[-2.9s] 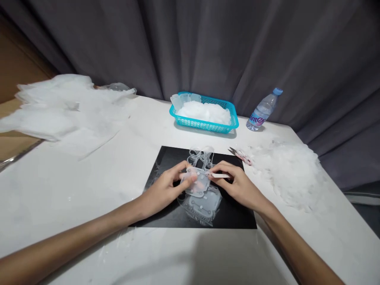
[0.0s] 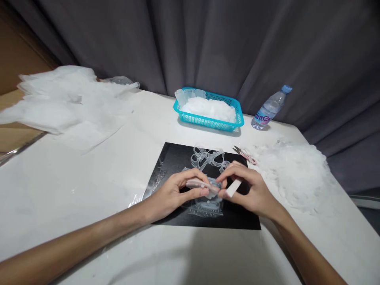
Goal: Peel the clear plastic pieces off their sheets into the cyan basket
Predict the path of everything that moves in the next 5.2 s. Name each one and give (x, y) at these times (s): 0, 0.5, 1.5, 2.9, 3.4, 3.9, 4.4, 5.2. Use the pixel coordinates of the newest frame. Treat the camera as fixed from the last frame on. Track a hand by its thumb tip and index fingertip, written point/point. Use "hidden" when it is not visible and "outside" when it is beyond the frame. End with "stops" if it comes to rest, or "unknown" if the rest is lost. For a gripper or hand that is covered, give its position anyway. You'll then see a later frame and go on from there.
white flat tweezers: (233, 188) (231, 199) (211, 196) (212, 190) (229, 182) (254, 176) (247, 189) (238, 199)
clear plastic piece: (202, 186) (199, 184) (195, 116) (180, 93) (181, 97) stops
left hand: (209, 192)/(209, 190) (206, 187)/(208, 187) (202, 112)/(196, 117) (204, 109)/(204, 90) (208, 200)/(213, 194) (206, 199)/(215, 180) (199, 203)/(213, 190) (195, 202)/(208, 188)
right hand: (218, 188)/(217, 182) (215, 191)/(214, 189) (205, 182)/(210, 162) (207, 178)/(209, 164) (225, 166)/(215, 160) (237, 164)/(224, 172) (220, 184)/(219, 186) (215, 190)/(213, 192)

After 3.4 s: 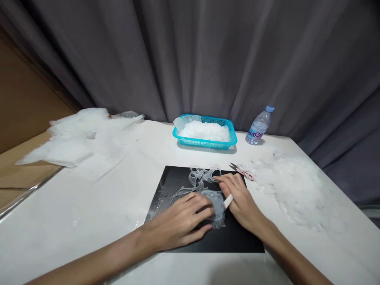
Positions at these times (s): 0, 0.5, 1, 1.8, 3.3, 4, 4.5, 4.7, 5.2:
white flat tweezers: (228, 201) (249, 194) (245, 208) (237, 219) (241, 227) (241, 248) (222, 244) (225, 251) (252, 216)
clear plastic piece: (215, 204) (215, 204) (215, 204) (215, 204) (215, 204) (215, 204) (194, 195) (192, 199) (216, 181)
left hand: (209, 222)/(213, 215) (207, 221)/(215, 201) (201, 226)/(214, 211) (197, 225)/(209, 209) (197, 227)/(210, 213) (193, 223)/(205, 213) (202, 203)/(201, 211) (194, 207)/(191, 216) (193, 201)/(179, 216)
right hand: (223, 185)/(213, 180) (231, 184)/(222, 192) (219, 204)/(218, 206) (214, 211)/(213, 213) (216, 213)/(213, 213) (212, 210)/(205, 201) (205, 212)/(200, 204) (211, 207)/(204, 201) (233, 187)/(227, 180)

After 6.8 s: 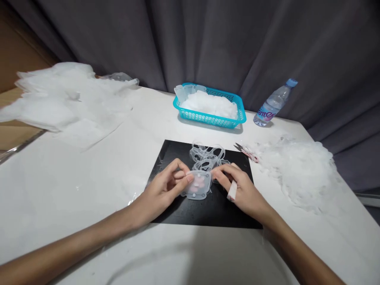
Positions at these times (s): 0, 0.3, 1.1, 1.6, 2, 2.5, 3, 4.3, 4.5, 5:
white flat tweezers: (233, 191) (229, 202) (238, 197) (221, 185) (239, 176) (237, 179) (317, 149) (219, 227) (223, 223) (228, 229)
clear plastic piece: (198, 184) (194, 187) (194, 196) (196, 205) (198, 188) (198, 188) (197, 189) (195, 188) (195, 186) (190, 195)
clear plastic sheet with cutouts: (207, 157) (207, 157) (207, 160) (207, 161) (215, 160) (217, 155) (298, 148) hidden hidden hidden
left hand: (195, 175)/(187, 180) (200, 182)/(189, 177) (203, 194)/(202, 191) (204, 198)/(201, 204) (202, 188)/(204, 188) (200, 193)/(208, 189) (198, 187)/(199, 187) (195, 196)/(205, 192) (196, 189)/(199, 181) (195, 193)/(200, 193)
right hand: (214, 172)/(212, 179) (210, 179)/(210, 183) (210, 183)/(205, 187) (223, 167)/(221, 174) (232, 160)/(236, 150) (238, 157)/(236, 160) (316, 139)/(338, 135) (214, 186)/(212, 193) (216, 184)/(215, 190) (206, 192)/(200, 189)

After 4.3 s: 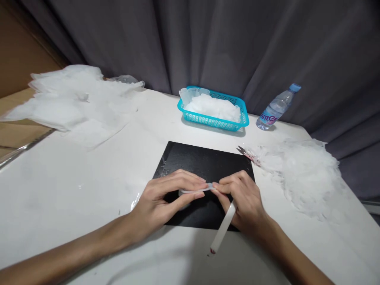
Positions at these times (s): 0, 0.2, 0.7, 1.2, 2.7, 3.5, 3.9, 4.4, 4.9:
white flat tweezers: (223, 230) (226, 225) (231, 232) (229, 232) (239, 214) (234, 217) (228, 196) (233, 172) (233, 171)
clear plastic piece: (198, 189) (198, 187) (193, 196) (199, 193) (207, 197) (196, 196) (192, 187) (212, 123) (227, 133)
left hand: (198, 197)/(209, 193) (199, 190)/(203, 182) (198, 194)/(203, 194) (193, 195)/(205, 193) (197, 194)/(202, 196) (197, 193)/(202, 194) (195, 176)/(192, 180) (215, 121)/(209, 117) (215, 110)/(225, 120)
right hand: (217, 187)/(216, 194) (220, 186)/(218, 192) (209, 193)/(204, 190) (209, 197)/(204, 192) (213, 189)/(215, 192) (209, 188)/(210, 190) (218, 174)/(220, 172) (236, 158)/(237, 156) (238, 158)/(236, 148)

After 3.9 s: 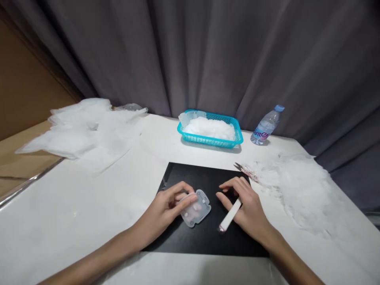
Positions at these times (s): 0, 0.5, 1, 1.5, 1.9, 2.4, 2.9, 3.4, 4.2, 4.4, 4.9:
white flat tweezers: (230, 216) (235, 189) (234, 188) (233, 191) (232, 192) (230, 192) (231, 191) (232, 192) (248, 189) (259, 208) (257, 195)
clear plastic piece: (195, 208) (211, 145) (225, 155) (232, 160) (231, 160) (211, 156) (176, 121) (206, 141) (213, 165) (222, 179) (225, 175)
left hand: (197, 196)/(195, 200) (213, 145)/(208, 140) (212, 137)/(222, 143) (212, 141)/(228, 146) (200, 132)/(226, 146) (212, 151)/(208, 139) (182, 113)/(178, 113) (205, 146)/(202, 145) (203, 171)/(207, 176) (211, 186)/(218, 187) (221, 176)/(224, 164)
right hand: (220, 193)/(222, 191) (236, 175)/(238, 173) (239, 175)/(235, 164) (239, 176)/(237, 166) (237, 177)/(236, 167) (235, 177)/(235, 166) (235, 177)/(235, 167) (234, 178)/(235, 168) (242, 173)/(235, 178) (238, 180)/(229, 186) (236, 177)/(232, 178)

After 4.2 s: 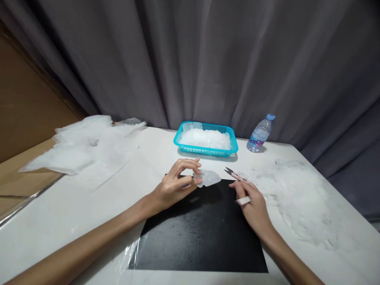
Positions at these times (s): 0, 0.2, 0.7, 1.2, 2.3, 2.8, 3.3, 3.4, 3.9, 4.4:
white flat tweezers: (243, 201) (253, 222) (252, 207) (249, 209) (263, 196) (254, 203) (229, 223) stops
clear plastic piece: (207, 178) (216, 192) (219, 187) (219, 184) (220, 183) (217, 182) (187, 129) hidden hidden hidden
left hand: (198, 184)/(201, 189) (205, 200)/(211, 201) (215, 189)/(219, 176) (210, 173)/(218, 179) (212, 176)/(223, 179) (211, 174)/(220, 177) (191, 128)/(192, 125) (187, 127)/(187, 122) (191, 124)/(190, 120) (195, 127)/(195, 124)
right hand: (237, 184)/(231, 190) (231, 193)/(224, 198) (230, 189)/(227, 189) (231, 188)/(226, 185) (243, 181)/(239, 200) (242, 183)/(235, 193) (224, 198)/(223, 207) (223, 199)/(222, 207) (222, 198)/(221, 205) (220, 199)/(220, 205)

